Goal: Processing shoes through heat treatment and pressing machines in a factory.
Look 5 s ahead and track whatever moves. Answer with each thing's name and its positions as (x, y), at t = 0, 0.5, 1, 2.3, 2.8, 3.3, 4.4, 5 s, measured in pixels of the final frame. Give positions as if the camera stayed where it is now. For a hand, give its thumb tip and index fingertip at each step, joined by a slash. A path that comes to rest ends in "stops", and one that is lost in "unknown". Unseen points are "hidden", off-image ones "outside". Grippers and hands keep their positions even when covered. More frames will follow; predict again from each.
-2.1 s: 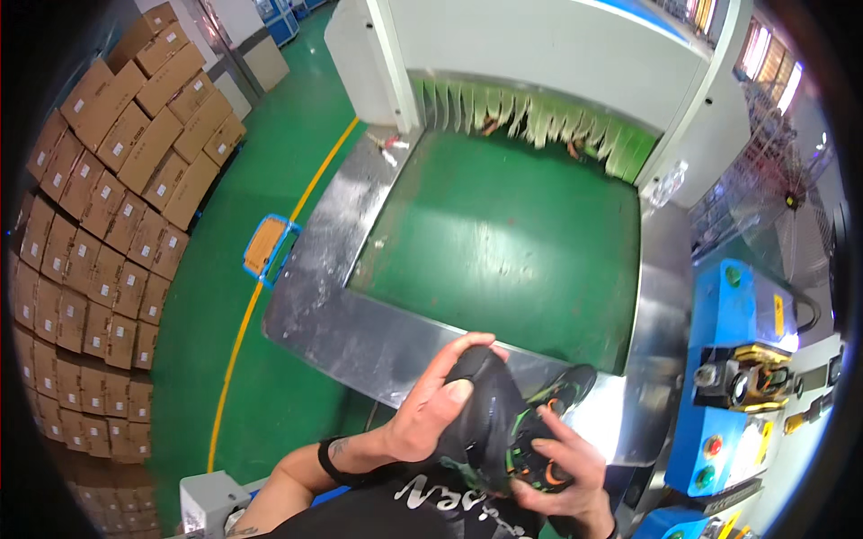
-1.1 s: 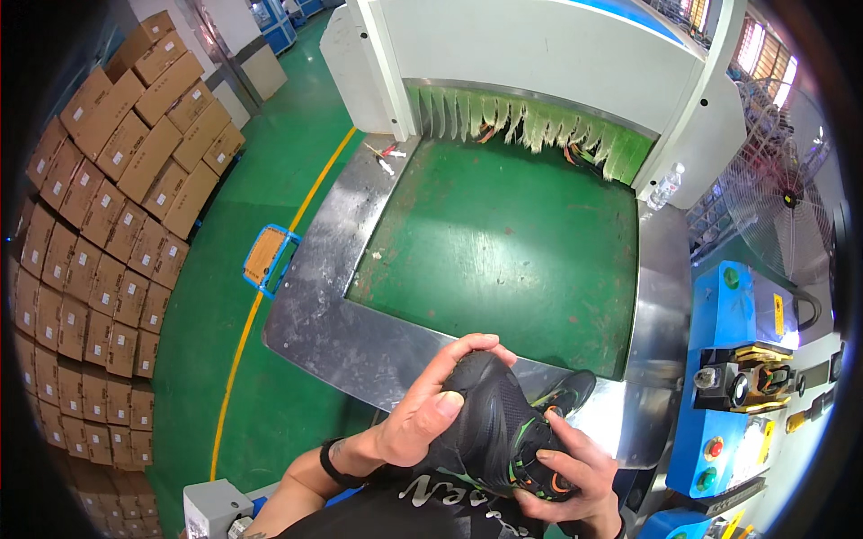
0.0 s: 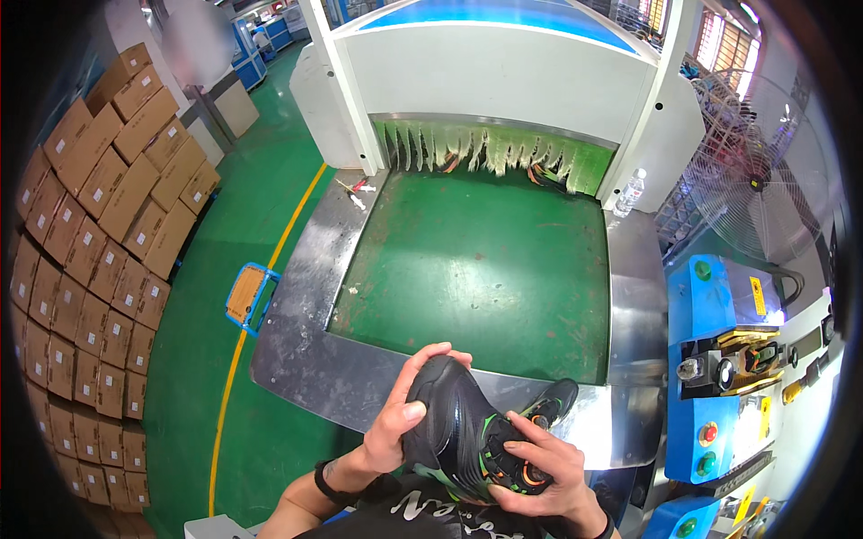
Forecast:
black sneaker with green and orange trim: (472, 434) (458, 430) (459, 383) (457, 365) stops
black sneaker with green and orange trim: (549, 406) (549, 406) (549, 406) (472, 426) (488, 425) (500, 424) (486, 432) (486, 427)
left hand: (419, 405)/(450, 345) (419, 375)/(439, 342) (439, 432)/(440, 405) (421, 405)/(474, 375) (427, 421)/(469, 381) (438, 416)/(471, 378) (428, 432)/(487, 381) (436, 407)/(475, 371)
right hand: (494, 485)/(508, 444) (481, 473)/(491, 428) (462, 416)/(482, 387) (512, 480)/(509, 463) (532, 478)/(514, 473) (539, 485)/(514, 478) (525, 491)/(527, 478) (523, 482)/(520, 458)

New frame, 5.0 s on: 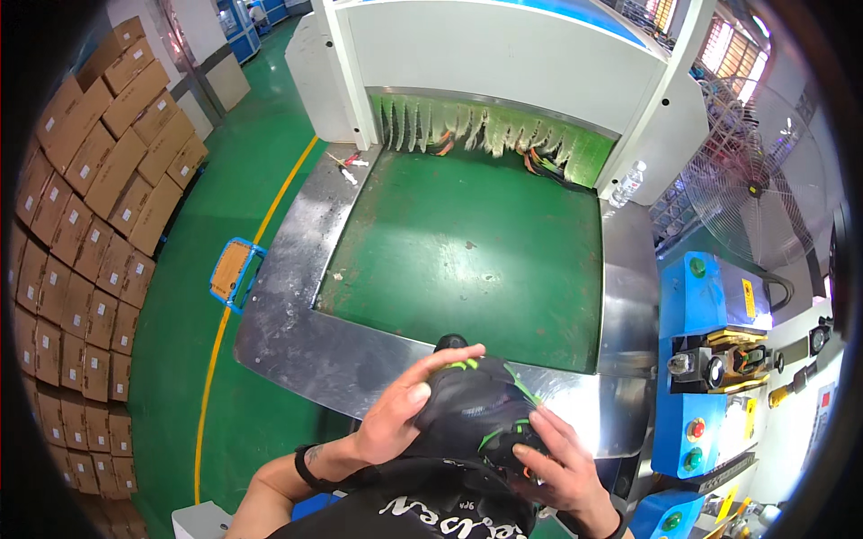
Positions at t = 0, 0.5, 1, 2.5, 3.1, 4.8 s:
black sneaker with green and orange trim: (452, 344) (455, 384) (454, 380) (570, 464) outside hidden
black sneaker with green and orange trim: (483, 415) (513, 379) (517, 375) outside outside hidden
black sneaker with green and orange sole: (444, 143) (444, 143) (444, 143) hidden hidden (461, 150)
left hand: (431, 394)/(471, 355) (455, 451)/(466, 427) (440, 436)/(450, 421) (571, 450)/(585, 439) outside (400, 270)/(398, 256)
right hand: (515, 471)/(515, 447) (506, 405)/(534, 378) (498, 422)/(514, 414) outside outside (455, 145)/(460, 132)

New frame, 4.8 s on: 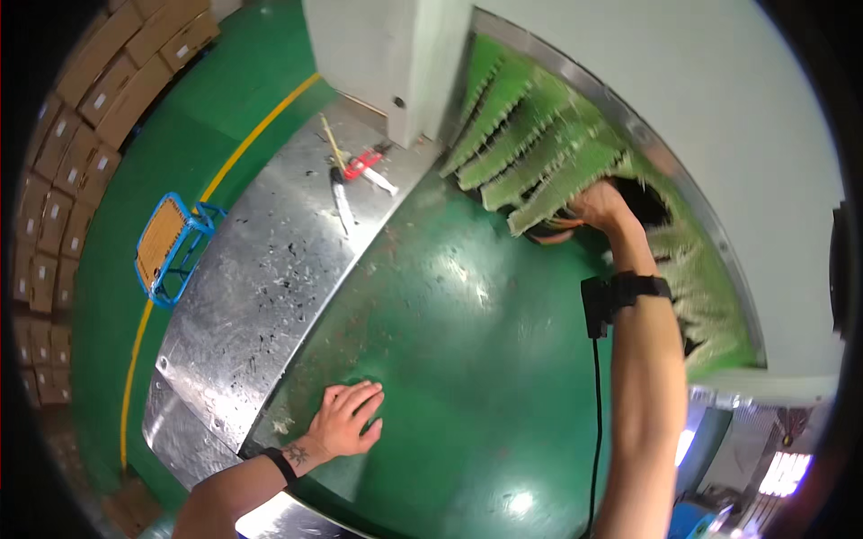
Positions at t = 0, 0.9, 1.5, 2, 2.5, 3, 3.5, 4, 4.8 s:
black sneaker with green and orange sole: (556, 226) outside hidden outside outside hidden hidden hidden hidden
left hand: (373, 422)/(375, 396) outside outside outside outside outside outside outside (409, 435)/(415, 415)
right hand: (552, 217)/(571, 195) outside unknown

